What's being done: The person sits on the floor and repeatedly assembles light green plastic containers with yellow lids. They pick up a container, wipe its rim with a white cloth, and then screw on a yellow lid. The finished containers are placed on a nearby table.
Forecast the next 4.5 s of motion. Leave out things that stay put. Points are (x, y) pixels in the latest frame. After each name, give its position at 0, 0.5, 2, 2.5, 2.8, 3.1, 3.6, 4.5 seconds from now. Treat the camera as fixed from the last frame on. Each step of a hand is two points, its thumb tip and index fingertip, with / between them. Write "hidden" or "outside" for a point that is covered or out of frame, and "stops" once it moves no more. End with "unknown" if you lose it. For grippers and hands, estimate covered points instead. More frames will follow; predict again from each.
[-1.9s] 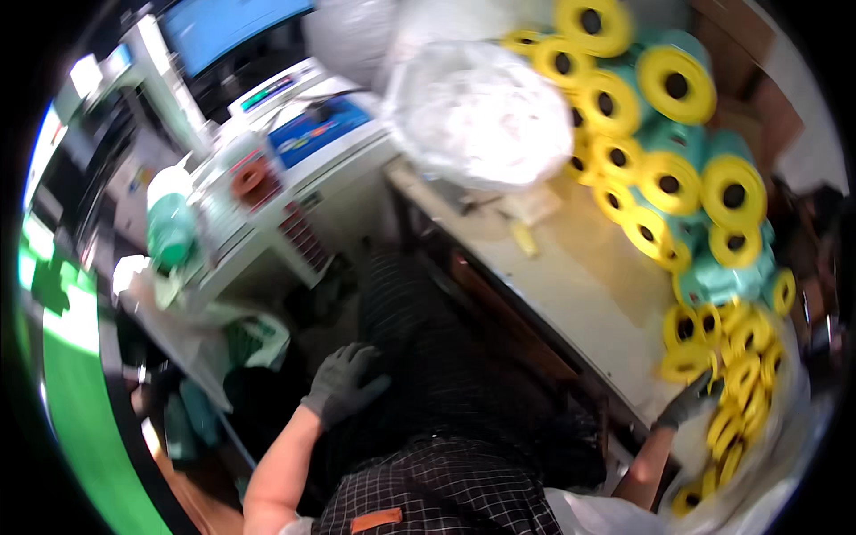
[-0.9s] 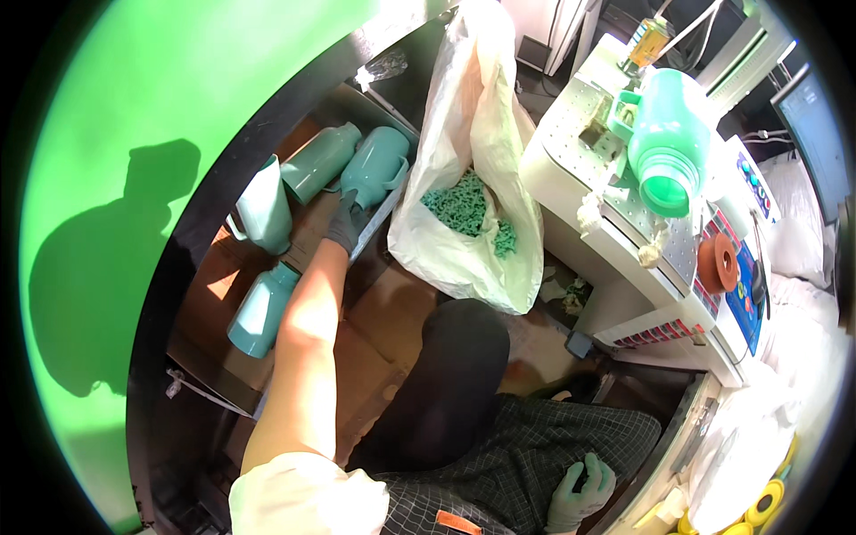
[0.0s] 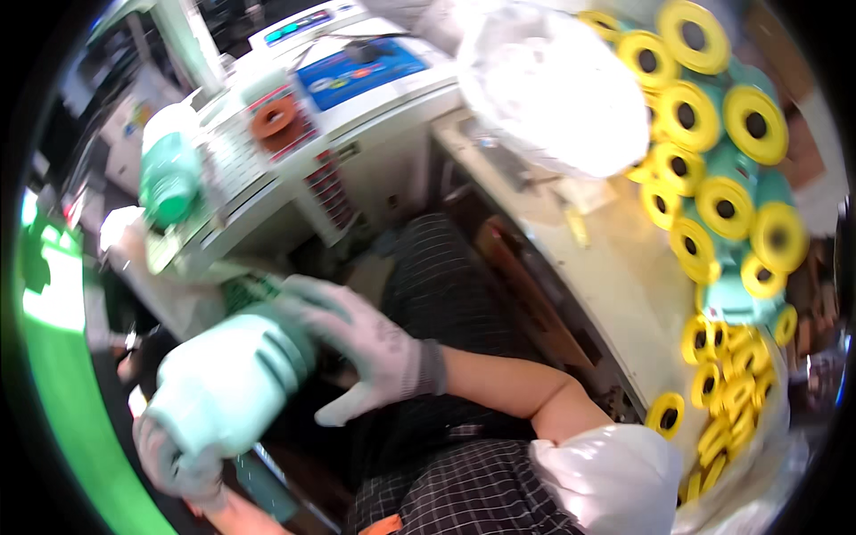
light green plastic container with handle: (230, 381) (357, 414) (304, 469) (294, 400) (350, 368) stops
left hand: (189, 423)/(188, 433) (347, 359)/(334, 347) (386, 477)/(364, 411) (292, 424)/(277, 384) (328, 341)/(313, 294) (328, 338)/(312, 295) stops
right hand: (325, 409)/(288, 301) (415, 393)/(408, 369) (309, 339)/(284, 307) (400, 302)/(399, 289) (587, 146)/(589, 130) (580, 121)/(578, 108) (585, 87)/(589, 79) (581, 78)/(588, 75)

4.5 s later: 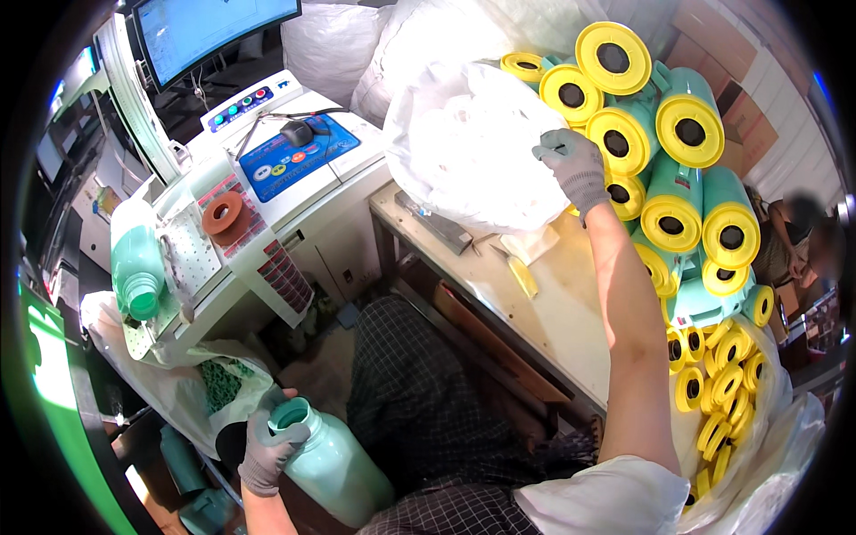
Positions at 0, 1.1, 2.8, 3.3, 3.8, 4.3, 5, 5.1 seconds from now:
light green plastic container with handle: (329, 461) (350, 456) (325, 479) (429, 435) (422, 315) (414, 321) (421, 334) (421, 335)
left hand: (303, 430)/(289, 391) (286, 419)/(273, 385) (315, 420)/(307, 403) (380, 398)/(357, 369) (269, 285)/(236, 271) (273, 275)/(267, 268) (351, 334)/(353, 328) (358, 334)/(355, 326)
right hand: (536, 151)/(543, 145) (292, 411)/(289, 391) (324, 474)/(334, 443) (488, 389)/(474, 366) (477, 375)/(504, 314) (462, 388)/(496, 324) (459, 408)/(494, 343) (462, 407)/(492, 344)

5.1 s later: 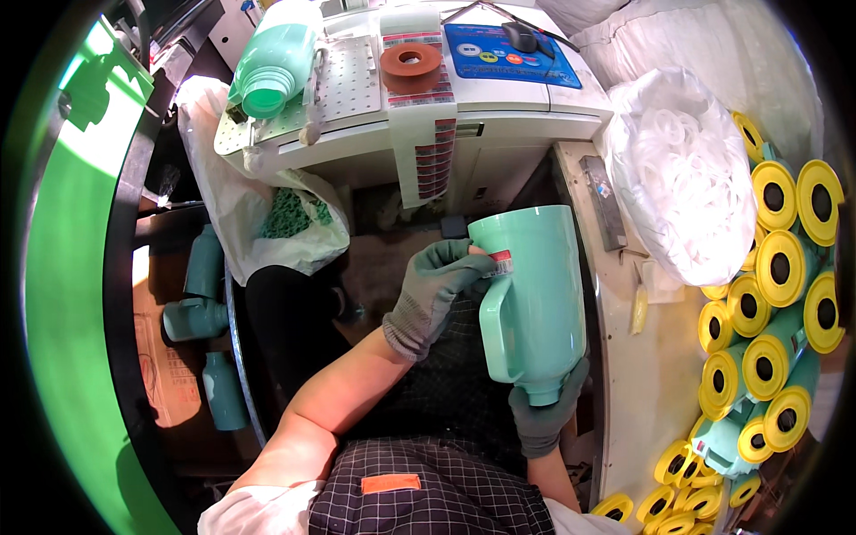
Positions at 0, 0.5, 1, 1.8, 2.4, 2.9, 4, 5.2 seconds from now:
light green plastic container with handle: (277, 59) (277, 59) (166, 233) (327, 367) (375, 352) (383, 351) (420, 334) (469, 348)
light green plastic container with handle: (531, 301) (568, 257) (411, 49) (313, 45) (267, 58) stops
yellow lid with black center: (613, 510) (613, 510) (613, 510) (613, 510) (613, 510) (643, 418) (521, 337) (559, 357)
left hand: (487, 265)/(487, 255) (288, 145)/(266, 113) (243, 297)/(155, 284) (346, 351)/(319, 305) (318, 296)/(327, 262) (322, 289)/(337, 260) (336, 318)/(359, 317) (317, 281)/(314, 249)
right hand: (516, 389)/(584, 353) (589, 354)/(629, 314) (398, 115)/(440, 50) (261, 120)/(258, 61) (651, 418)/(682, 421) (618, 420)/(644, 420) (505, 394)/(531, 329) (591, 405)/(625, 324)

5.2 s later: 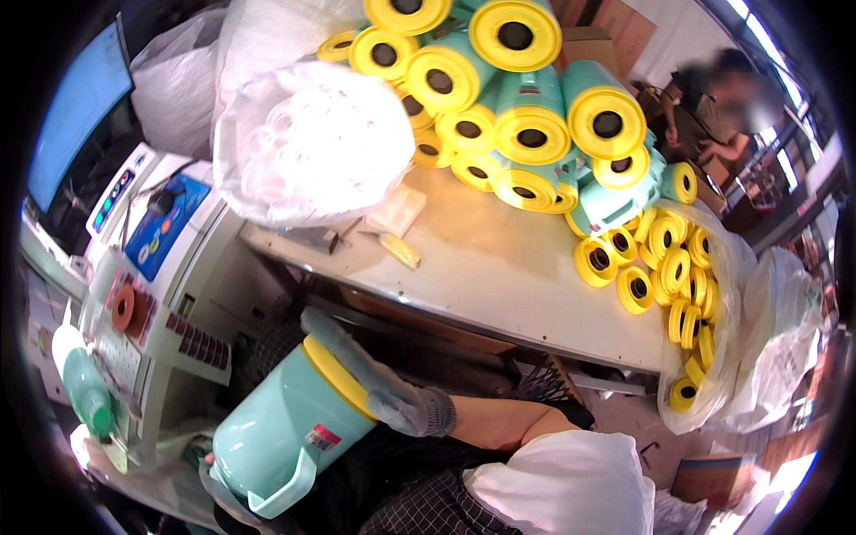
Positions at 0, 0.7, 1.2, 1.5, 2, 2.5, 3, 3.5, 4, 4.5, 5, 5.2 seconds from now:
light green plastic container with handle: (288, 431) (345, 436) (348, 386) (490, 212) (393, 182) stops
light green plastic container with handle: outside outside outside outside outside outside (247, 488) (307, 475) (328, 460) (322, 462) (314, 528) (320, 497)
yellow lid with black center: (337, 376) (390, 378) (409, 367) (435, 262) (382, 238) stops
small green cross-shaped plastic insert: hidden hidden hidden hidden hidden hidden hidden (292, 469) (276, 442) (254, 401) hidden hidden
left hand: (227, 477)/(207, 461) (294, 504)/(255, 470) (319, 375)/(253, 331) (290, 398)/(238, 362) outside outside (281, 487)/(237, 461) (326, 486)/(265, 433) (359, 440)/(316, 396) (301, 480)/(247, 455) (268, 531)/(210, 508) (264, 489)/(231, 467)
right hand: (373, 384)/(346, 307) (376, 353)/(369, 348) (380, 455)/(383, 418) (480, 273)/(494, 270) (363, 316)/(365, 295) (276, 432)/(260, 417) (215, 455)/(206, 424) (308, 442)/(285, 401) (343, 439)/(347, 431) (245, 409)/(252, 396) (251, 413)/(247, 410) (330, 333)/(332, 334)

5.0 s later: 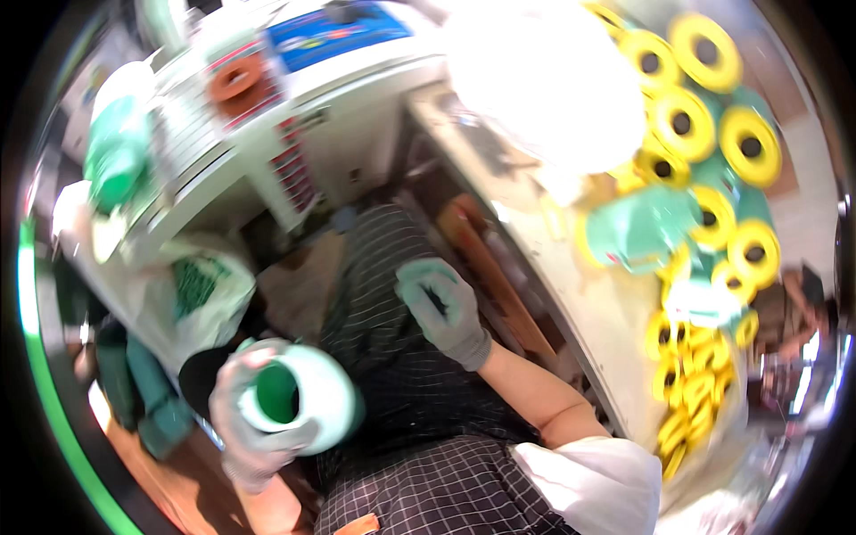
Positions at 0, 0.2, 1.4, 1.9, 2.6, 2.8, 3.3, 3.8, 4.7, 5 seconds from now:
light green plastic container with handle: (301, 397) (360, 383) (370, 414) (367, 407) (375, 410) (351, 421) (437, 382) (474, 248) (473, 262) (475, 260)
left hand: (322, 423)/(270, 351) (351, 372)/(321, 313) (341, 378)/(321, 355) (326, 345)/(317, 320) (298, 342)/(292, 311) (322, 356)/(311, 335) (381, 301)/(352, 257) (302, 180)/(261, 154) (396, 233)/(396, 228) (417, 232)/(414, 232)
right hand: (408, 290)/(407, 284) (538, 297)/(537, 299) (325, 385)/(324, 351) (304, 364)/(285, 338) (306, 382)/(298, 355) (322, 421)/(320, 388) (527, 351)/(507, 331) (500, 347)/(560, 277) (483, 357)/(548, 292) (479, 357)/(549, 295)

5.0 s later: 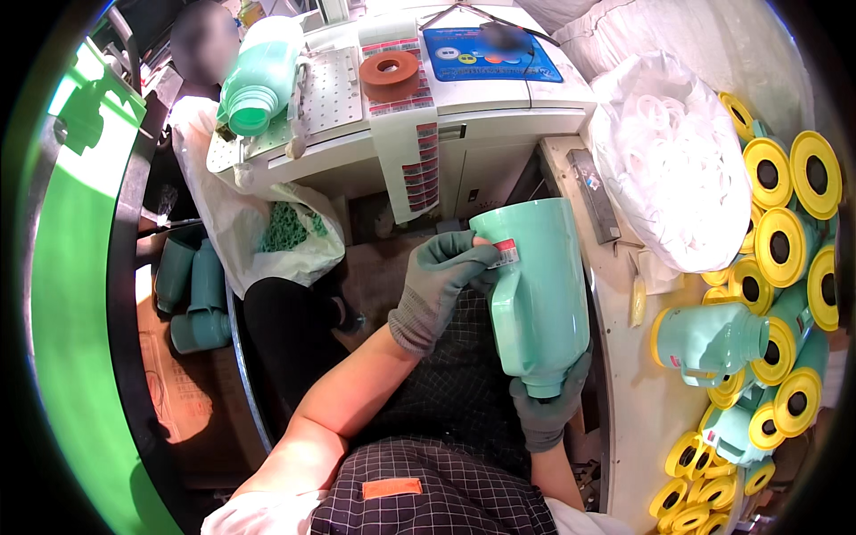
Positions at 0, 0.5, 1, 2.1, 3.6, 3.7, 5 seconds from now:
light green plastic container with handle: (262, 78) (262, 78) (158, 220) (333, 372) (402, 293) (399, 298) (442, 367)
light green plastic container with handle: (535, 293) (554, 270) (412, 71) (270, 69) (262, 71) stops
yellow lid with black center: (683, 455) (683, 455) (683, 455) (683, 455) (540, 335) (538, 330) (533, 301)
left hand: (493, 252)/(491, 251) (295, 172)/(260, 148) (222, 275)/(149, 259) (344, 369)/(330, 292) (298, 304)/(322, 289) (298, 305)/(320, 292) (356, 419)/(340, 378)
right hand: (508, 383)/(590, 349) (545, 367)/(619, 326) (420, 165)/(456, 104) (261, 137)/(249, 98) (504, 354)/(536, 327) (515, 345)/(543, 319) (558, 316)/(523, 307)

